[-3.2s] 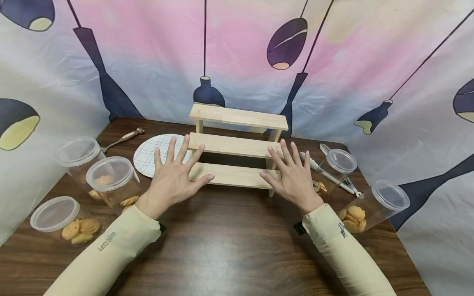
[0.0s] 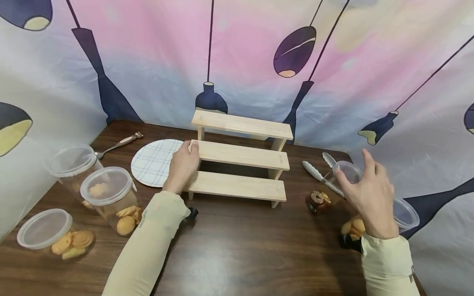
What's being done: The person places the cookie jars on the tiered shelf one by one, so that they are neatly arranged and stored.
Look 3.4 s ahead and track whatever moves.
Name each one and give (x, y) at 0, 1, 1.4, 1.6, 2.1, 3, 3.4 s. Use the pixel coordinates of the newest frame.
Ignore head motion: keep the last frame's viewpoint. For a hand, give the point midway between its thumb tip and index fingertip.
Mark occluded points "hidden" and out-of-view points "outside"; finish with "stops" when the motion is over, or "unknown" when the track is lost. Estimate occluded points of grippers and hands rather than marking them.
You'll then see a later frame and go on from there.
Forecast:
tall clear jar with dark cookies: (331, 188) (330, 188) (331, 189) (330, 187) (325, 166) (294, 125) (264, 103)
right hand: (348, 159) (338, 168) (338, 168) (337, 166) (334, 140) (300, 91) (266, 65)

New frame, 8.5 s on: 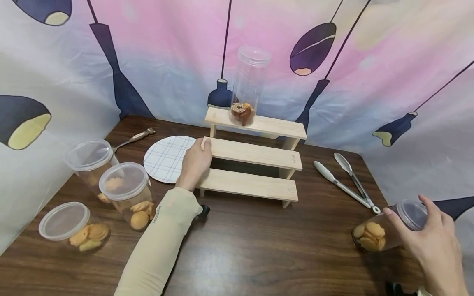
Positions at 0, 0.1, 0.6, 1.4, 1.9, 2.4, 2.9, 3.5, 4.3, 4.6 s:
tall clear jar with golden cookies: (390, 227) (390, 227) (389, 227) (389, 227) (385, 221) (383, 210) (368, 179) (343, 136) (308, 102) (298, 95)
right hand: (405, 204) (405, 204) (404, 205) (404, 205) (399, 198) (396, 187) (378, 154) (343, 106) (305, 67) (295, 59)

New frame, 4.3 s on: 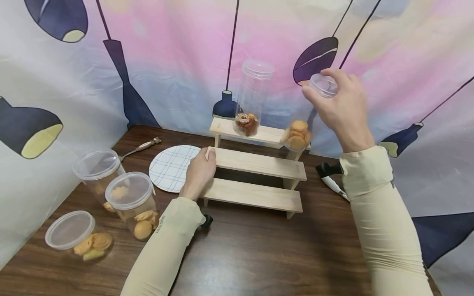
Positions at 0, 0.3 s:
tall clear jar with golden cookies: (310, 113) (300, 106)
right hand: (307, 78) (298, 71)

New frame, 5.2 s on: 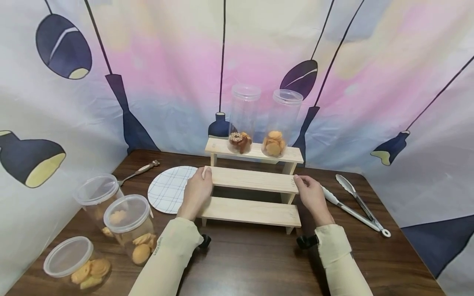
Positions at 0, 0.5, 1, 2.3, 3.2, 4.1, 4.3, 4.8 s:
left hand: (201, 166) (201, 166) (201, 166) (145, 203) (138, 211) (141, 216) stops

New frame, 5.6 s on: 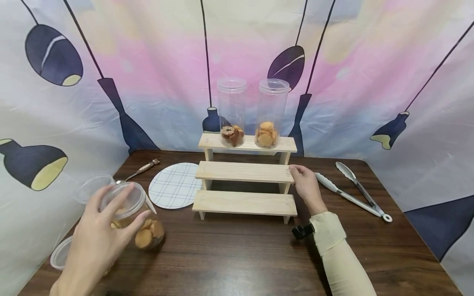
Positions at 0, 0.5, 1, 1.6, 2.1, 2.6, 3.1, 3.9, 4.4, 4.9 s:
wide clear jar with round cookies: (136, 217) (152, 178) (201, 158) (224, 145) (229, 144) stops
left hand: (136, 201) (152, 166) (204, 144) (229, 132) (234, 127) (235, 126) (235, 126) (235, 125) (234, 125) (215, 118)

